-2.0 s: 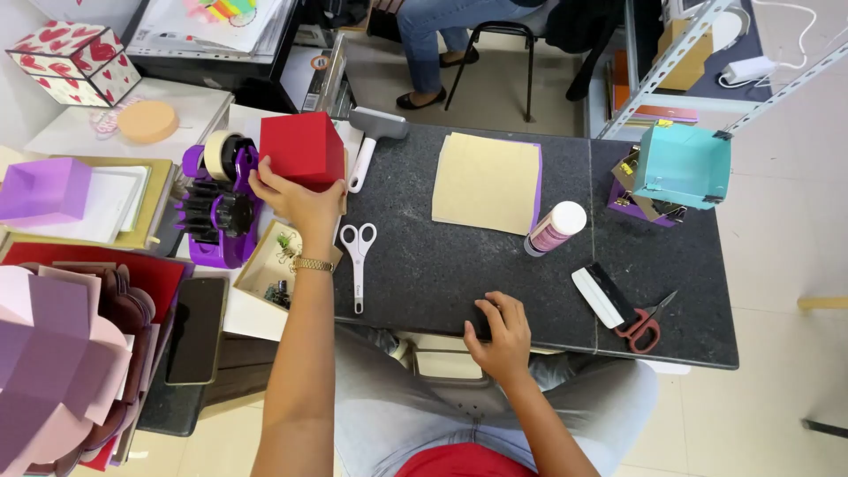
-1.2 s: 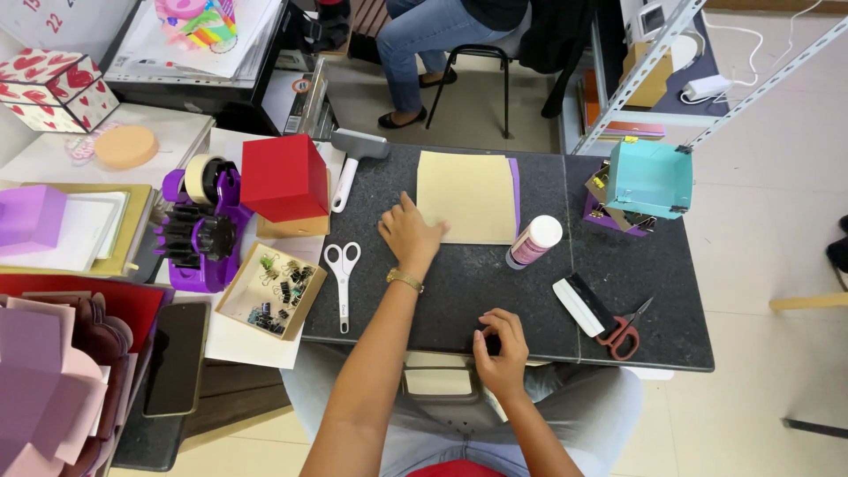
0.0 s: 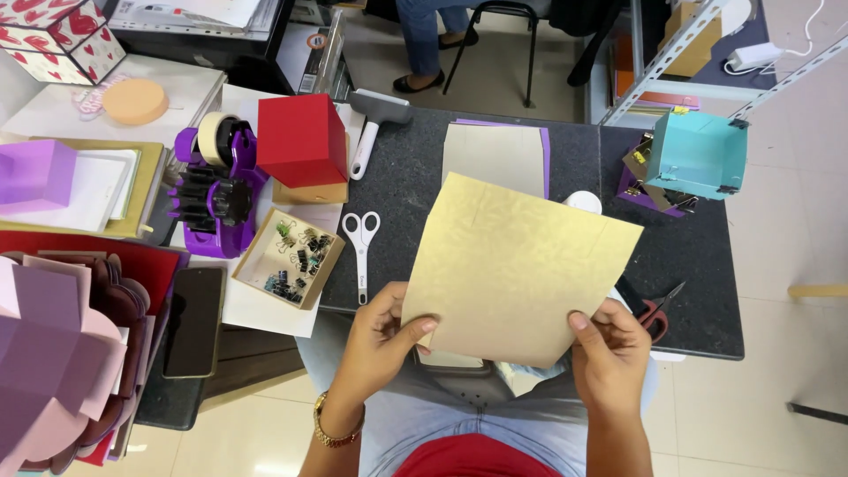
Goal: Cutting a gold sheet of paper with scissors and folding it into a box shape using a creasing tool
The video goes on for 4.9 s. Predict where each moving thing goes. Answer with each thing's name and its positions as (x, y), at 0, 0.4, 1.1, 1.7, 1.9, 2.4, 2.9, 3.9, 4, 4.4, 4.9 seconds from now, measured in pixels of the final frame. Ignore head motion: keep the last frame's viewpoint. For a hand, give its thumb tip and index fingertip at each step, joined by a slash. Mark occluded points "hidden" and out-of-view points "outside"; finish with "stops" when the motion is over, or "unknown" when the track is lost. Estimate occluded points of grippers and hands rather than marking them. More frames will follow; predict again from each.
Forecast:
gold paper sheet: (517, 269) (484, 293) (451, 258) (453, 252) (449, 250) (461, 271) (455, 269) (446, 235) (450, 235) (496, 251) (502, 253)
red-handled scissors: (659, 311) (659, 311) (659, 314) (708, 352) (642, 406) (587, 436) (583, 434) (590, 418) (551, 423) (497, 451) (499, 450)
left hand: (434, 321)/(430, 301) (443, 344)/(451, 327) (413, 324)/(429, 329) (418, 339)/(420, 343) (417, 347)/(419, 342) (421, 374)/(421, 373) (421, 374)/(421, 373) (378, 340)/(392, 327) (395, 333)/(407, 341) (456, 355)/(451, 387) (455, 360)/(449, 395)
right hand: (575, 316)/(578, 296) (570, 319)/(563, 299) (641, 319)/(660, 323) (693, 340)/(707, 351) (658, 450)/(607, 407) outside/(544, 399) outside/(540, 404) (594, 451)/(552, 430) (566, 476)/(531, 450) outside/(453, 446) outside/(472, 416)

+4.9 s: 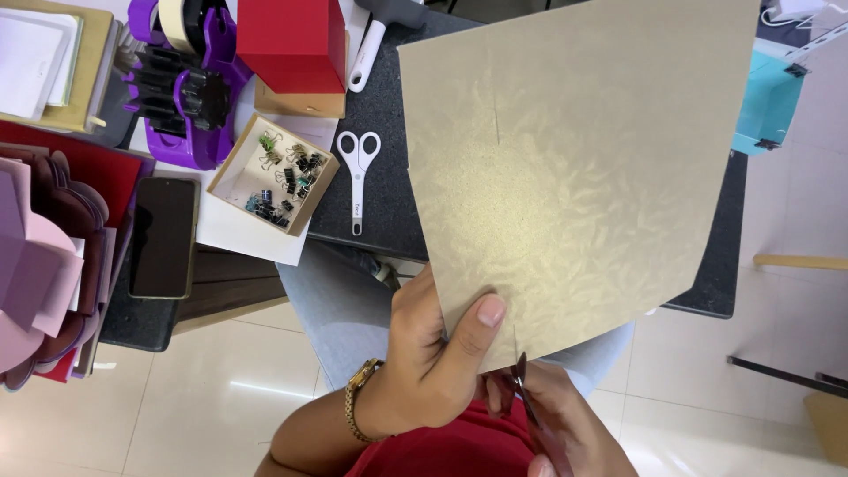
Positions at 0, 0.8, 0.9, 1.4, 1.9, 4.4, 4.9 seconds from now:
gold paper sheet: (570, 172) (572, 178) (568, 176) (569, 176) (564, 177) (623, 213) (583, 247)
red-handled scissors: (526, 401) (527, 399) (527, 398) (530, 400) (525, 397) (678, 353) (789, 373)
right hand: (544, 460)/(488, 361) (541, 458)/(482, 421) (539, 457)/(493, 402) (554, 457)/(464, 383) (536, 458)/(483, 401) (661, 332)/(644, 302) (761, 350)/(749, 342)

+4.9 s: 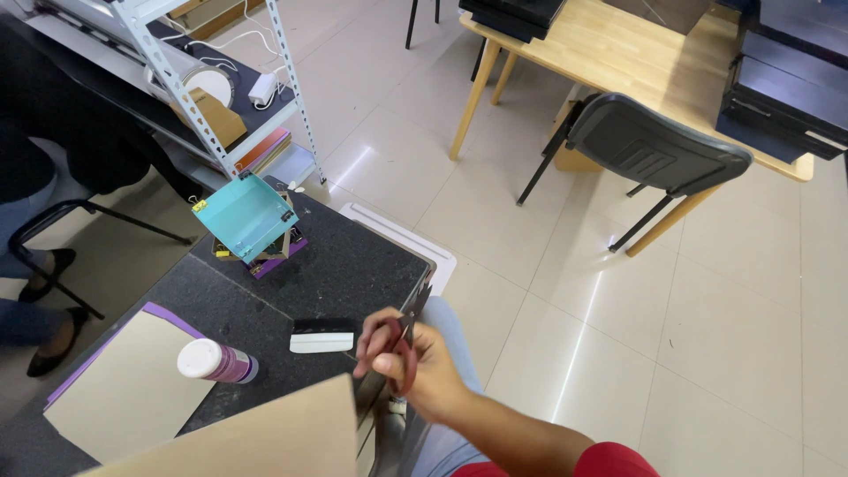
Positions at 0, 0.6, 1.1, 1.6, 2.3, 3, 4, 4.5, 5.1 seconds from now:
gold paper sheet: (252, 447) (287, 469) (226, 447) outside outside outside (241, 433) outside outside
red-handled scissors: (403, 341) (380, 348) (380, 364) outside outside outside (406, 358) (359, 443) outside
right hand: (373, 360)/(372, 358) (349, 384)/(357, 371) (331, 410)/(335, 392) outside outside outside (363, 398)/(377, 380) outside/(351, 476) outside

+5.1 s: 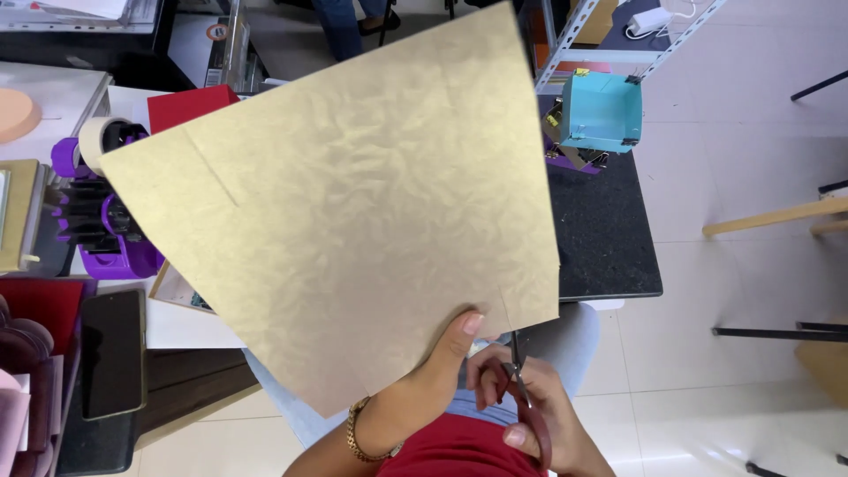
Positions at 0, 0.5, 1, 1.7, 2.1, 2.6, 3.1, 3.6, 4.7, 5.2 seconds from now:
gold paper sheet: (371, 212) (388, 218) (392, 216) (395, 219) (374, 219) (365, 219) (360, 219) (357, 221) (332, 217) (339, 225)
red-handled scissors: (518, 380) (521, 385) (524, 386) (523, 386) (516, 388) (515, 386) (517, 387) (515, 387) (527, 377) (549, 380)
left hand: (473, 311)/(493, 348) (493, 322)/(496, 390) (498, 327)/(505, 382) (499, 324)/(490, 377) (481, 320)/(483, 360) (478, 324)/(493, 358) (477, 323)/(484, 357) (473, 325)/(499, 345) (461, 328)/(457, 330) unknown
right hand: (508, 432)/(481, 403) (513, 433)/(474, 392) (517, 437)/(481, 403) (511, 432)/(499, 416) (499, 427)/(502, 425) (495, 424)/(506, 426) (505, 423)/(508, 429) (498, 426)/(513, 424) (514, 415)/(481, 377) (540, 413)/(500, 380)

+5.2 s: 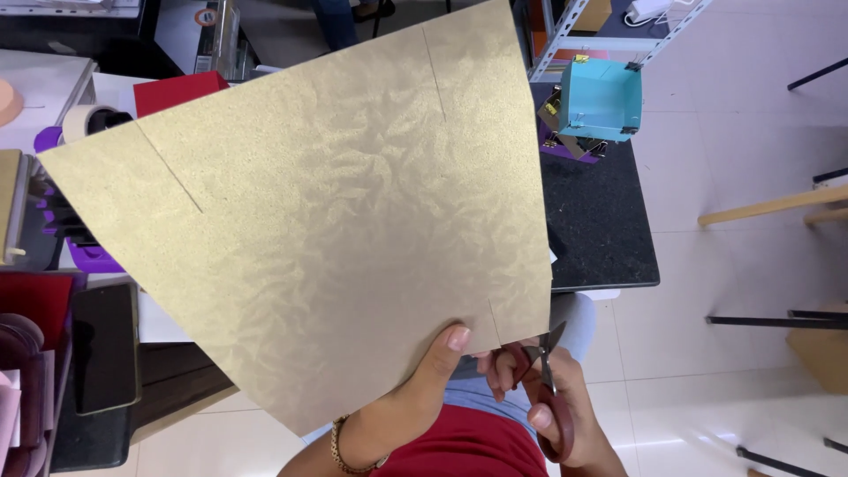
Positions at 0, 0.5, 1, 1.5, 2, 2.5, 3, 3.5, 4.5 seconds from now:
gold paper sheet: (331, 218) (337, 224) (335, 230) (376, 231) (390, 247) (381, 249) (393, 257) (459, 259) (406, 226)
red-handled scissors: (545, 374) (545, 374) (542, 374) (554, 375) (559, 371) (556, 371) (578, 353) (578, 335) (642, 287)
right hand: (535, 408)/(496, 374) (537, 409)/(516, 390) (534, 407)/(513, 401) (544, 404)/(511, 380) (547, 399)/(523, 385) (543, 393)/(506, 377) (563, 383)/(519, 342) (563, 341)/(560, 361) (621, 288)/(605, 300)

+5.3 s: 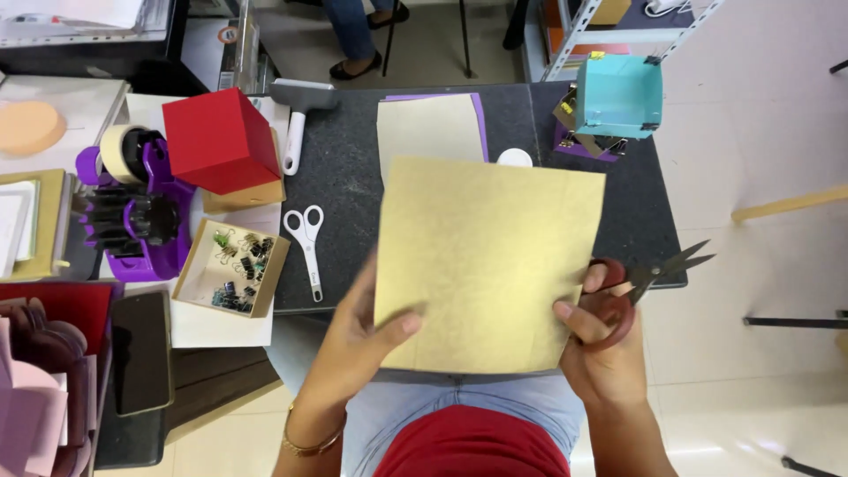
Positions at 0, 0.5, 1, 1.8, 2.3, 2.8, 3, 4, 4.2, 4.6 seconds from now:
gold paper sheet: (485, 265) (408, 244) (406, 248) (361, 236) (381, 254) (435, 262) (430, 265) (420, 265) stops
red-handled scissors: (636, 285) (570, 347) (566, 355) (633, 253) (623, 237) stops
left hand: (420, 320)/(395, 263) (372, 324)/(374, 327) (374, 333)/(377, 339) (340, 326)/(338, 311) (363, 321)/(362, 308) (427, 287)/(408, 240) (461, 267)/(462, 232) (457, 276)/(456, 240) (441, 259)/(441, 226) (465, 265)/(450, 231)
right hand: (558, 311)/(593, 292) (566, 365)/(547, 360) (550, 364)/(538, 367) (617, 257)/(613, 282) (621, 247)/(626, 242) (485, 274)/(495, 250) (481, 273)/(489, 250) (456, 262)/(460, 246) (456, 263)/(455, 248) (467, 288)/(472, 282)

